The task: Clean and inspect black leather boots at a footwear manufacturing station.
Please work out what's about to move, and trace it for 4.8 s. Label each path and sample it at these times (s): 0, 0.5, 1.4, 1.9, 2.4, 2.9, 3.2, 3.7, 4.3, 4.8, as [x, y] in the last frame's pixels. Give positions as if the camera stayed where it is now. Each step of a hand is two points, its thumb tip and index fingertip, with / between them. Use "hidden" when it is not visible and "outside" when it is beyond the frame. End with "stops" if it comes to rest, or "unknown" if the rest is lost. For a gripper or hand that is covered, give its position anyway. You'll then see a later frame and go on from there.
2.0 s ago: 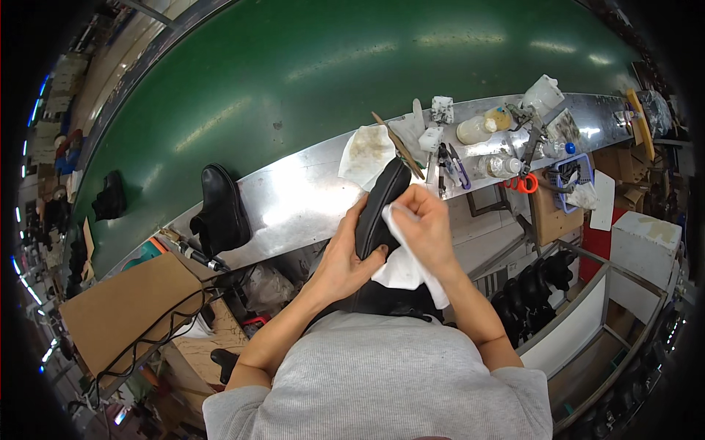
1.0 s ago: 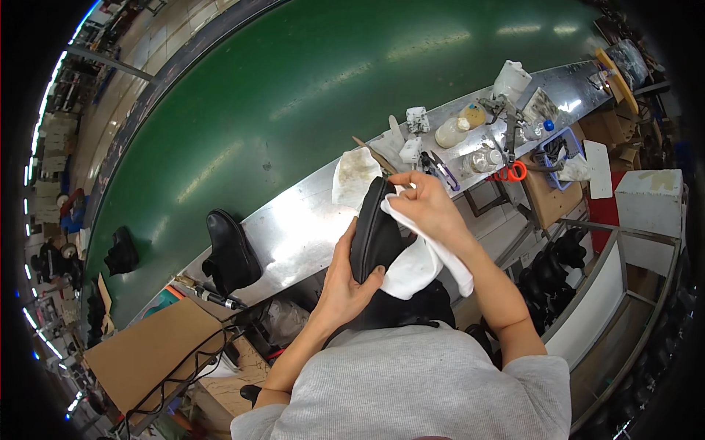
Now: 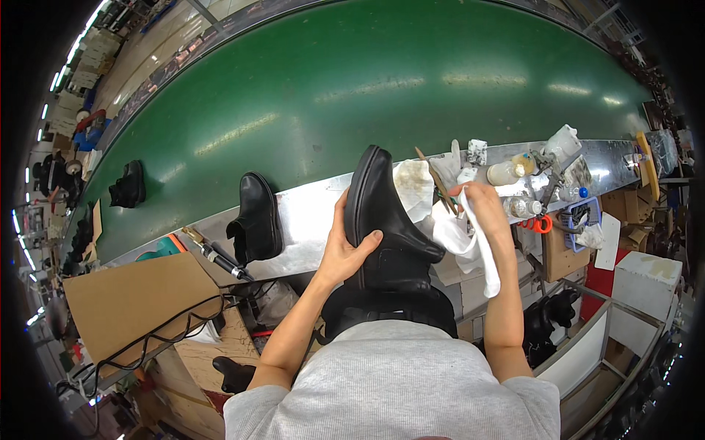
black leather ankle boot: [387, 225] [358, 211] [354, 231] [323, 191] [322, 201] [323, 213] [291, 274] [295, 296] stops
white wiping cloth: [463, 236] [463, 232] [444, 234] [503, 211] [481, 209] stops
clear touch-up pen: hidden hidden hidden hidden [466, 207] [472, 175] [412, 209] [410, 267] [366, 274] [344, 267]
stained white foam block: [466, 176] [466, 176] [466, 176] [466, 176] [466, 176] [482, 142] [379, 187] [344, 256] stops
left hand: [380, 234]/[353, 191] [348, 216]/[324, 184] [344, 187]/[340, 208] [331, 183]/[301, 156] [325, 180]/[307, 159] [339, 187]/[325, 172] [318, 275]/[341, 187] [327, 302]/[350, 257] [325, 299]/[341, 272] [329, 294]/[344, 272]
right hand: [470, 190]/[454, 198] [476, 191]/[470, 196] [448, 194]/[456, 193] [513, 183]/[528, 174] [474, 215]/[480, 206] [475, 165]/[479, 156] [421, 220]/[413, 203] [415, 279]/[402, 256] [391, 288]/[365, 263] [383, 282]/[355, 263]

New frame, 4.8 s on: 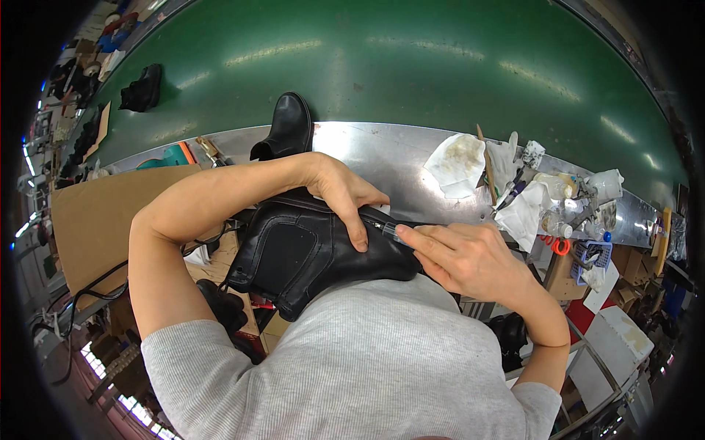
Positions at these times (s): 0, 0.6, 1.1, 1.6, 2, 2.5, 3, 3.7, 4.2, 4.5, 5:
black leather ankle boot: [314, 249] [320, 247] [327, 247] [352, 244] [373, 175] [407, 156] [397, 154] [319, 140] [265, 141] [204, 169] [278, 164]
black leather ankle boot: [286, 129] [286, 129] [286, 129] [286, 129] [286, 129] [286, 129] [286, 129] [286, 129] [286, 129] [286, 129] [307, 136]
clear touch-up pen: [392, 231] [431, 252] [452, 275] [470, 251] [526, 179] [513, 185] [513, 185] hidden hidden hidden hidden
stained white foam block: [382, 208] [378, 208] [370, 208] [387, 214] [529, 147] [520, 159] [520, 159] [520, 159] [520, 159] [520, 159] hidden
left hand: [361, 254]/[376, 230] [359, 249]/[371, 228] [355, 250]/[367, 229] [349, 252]/[398, 211] [386, 167]/[395, 115] [385, 87]/[401, 106] [347, 90]/[389, 105] [261, 102]/[309, 95] [214, 116]/[257, 102] [171, 166]/[203, 144] [234, 154]/[271, 142]
right hand: [426, 259]/[408, 231] [455, 269]/[443, 248] [461, 285]/[455, 263] [470, 261]/[464, 235] [525, 192]/[534, 180] [465, 164]/[435, 151] [452, 153]/[423, 138] [387, 140]/[360, 117] [322, 108]/[300, 112] [278, 140]/[306, 100] [334, 153]/[327, 150]

